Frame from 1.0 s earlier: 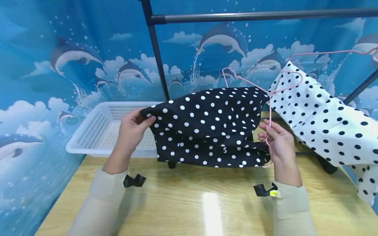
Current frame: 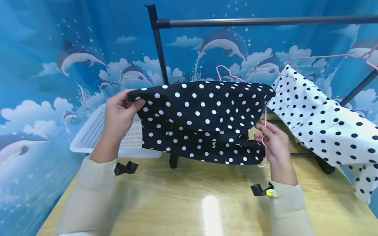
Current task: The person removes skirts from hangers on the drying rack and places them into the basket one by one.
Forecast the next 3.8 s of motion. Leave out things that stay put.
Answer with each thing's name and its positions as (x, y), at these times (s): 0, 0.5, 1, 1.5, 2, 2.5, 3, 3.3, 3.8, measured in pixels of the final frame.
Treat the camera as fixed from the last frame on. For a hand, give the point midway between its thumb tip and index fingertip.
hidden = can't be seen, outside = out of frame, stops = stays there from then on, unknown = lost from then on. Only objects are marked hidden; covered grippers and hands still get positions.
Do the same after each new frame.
black skirt with white polka dots: (204, 122) (203, 119) (200, 117) (172, 135) (165, 140) (150, 127) (137, 117) (129, 109) (120, 101)
pink wire hanger: (266, 105) (267, 106) (267, 107) (262, 109) (260, 109) (259, 108) stops
left hand: (143, 96) (142, 88) (137, 84) (126, 79) (122, 73) (102, 55) (81, 38) (69, 28) (52, 23)

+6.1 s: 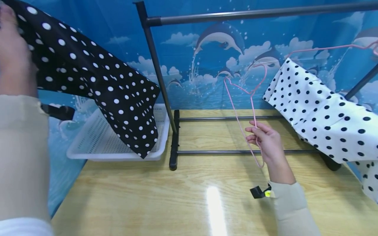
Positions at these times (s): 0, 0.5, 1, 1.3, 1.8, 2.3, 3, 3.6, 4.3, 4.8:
black skirt with white polka dots: hidden hidden hidden (106, 100) (111, 114) (116, 121) (125, 126) (127, 128) (131, 129) (132, 129)
pink wire hanger: (249, 109) (248, 109) (247, 109) (245, 109) (244, 110) (243, 111) (241, 112) (238, 112) (231, 110) (227, 106)
right hand: (250, 124) (249, 125) (248, 125) (247, 126) (247, 126) (245, 128) (244, 128) (241, 128) (235, 128) (231, 125)

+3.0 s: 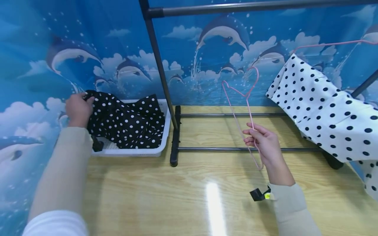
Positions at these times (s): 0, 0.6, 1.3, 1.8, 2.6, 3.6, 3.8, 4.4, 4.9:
black skirt with white polka dots: (126, 123) (128, 125) (133, 125) (134, 126) (122, 125) stops
pink wire hanger: (245, 109) (241, 109) (235, 107) (230, 103) (213, 90) (201, 72) (201, 70) (197, 68) (195, 68)
left hand: (85, 94) (92, 105) (108, 123) (121, 132) (124, 135) (121, 106) (132, 97) (152, 73) (161, 69)
right hand: (248, 126) (245, 125) (239, 125) (235, 123) (221, 115) (210, 97) (210, 96) (207, 92) (204, 92)

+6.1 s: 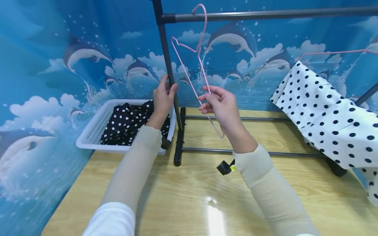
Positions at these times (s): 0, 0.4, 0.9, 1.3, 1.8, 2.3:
pink wire hanger: (198, 70) (197, 72) (199, 72) (206, 74) stops
right hand: (203, 90) (201, 90) (207, 88) (222, 86) (257, 87) (294, 91)

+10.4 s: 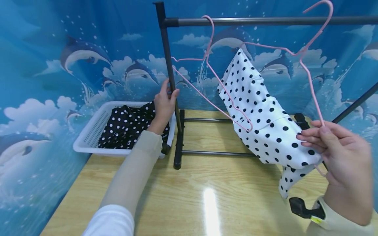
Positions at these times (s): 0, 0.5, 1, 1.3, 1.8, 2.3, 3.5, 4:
white skirt with black polka dots: (266, 121) (255, 120) (251, 120) (247, 120) (243, 121) (244, 121) (240, 122) hidden
pink wire hanger: (298, 72) (283, 72) (276, 75) (273, 78) (270, 80) (270, 80) (265, 79) hidden
left hand: (176, 83) (175, 83) (175, 84) (175, 84) (175, 84) (175, 83) (192, 112) (206, 122)
right hand: (316, 123) (299, 122) (290, 126) (288, 126) (286, 127) (286, 127) (283, 129) unknown

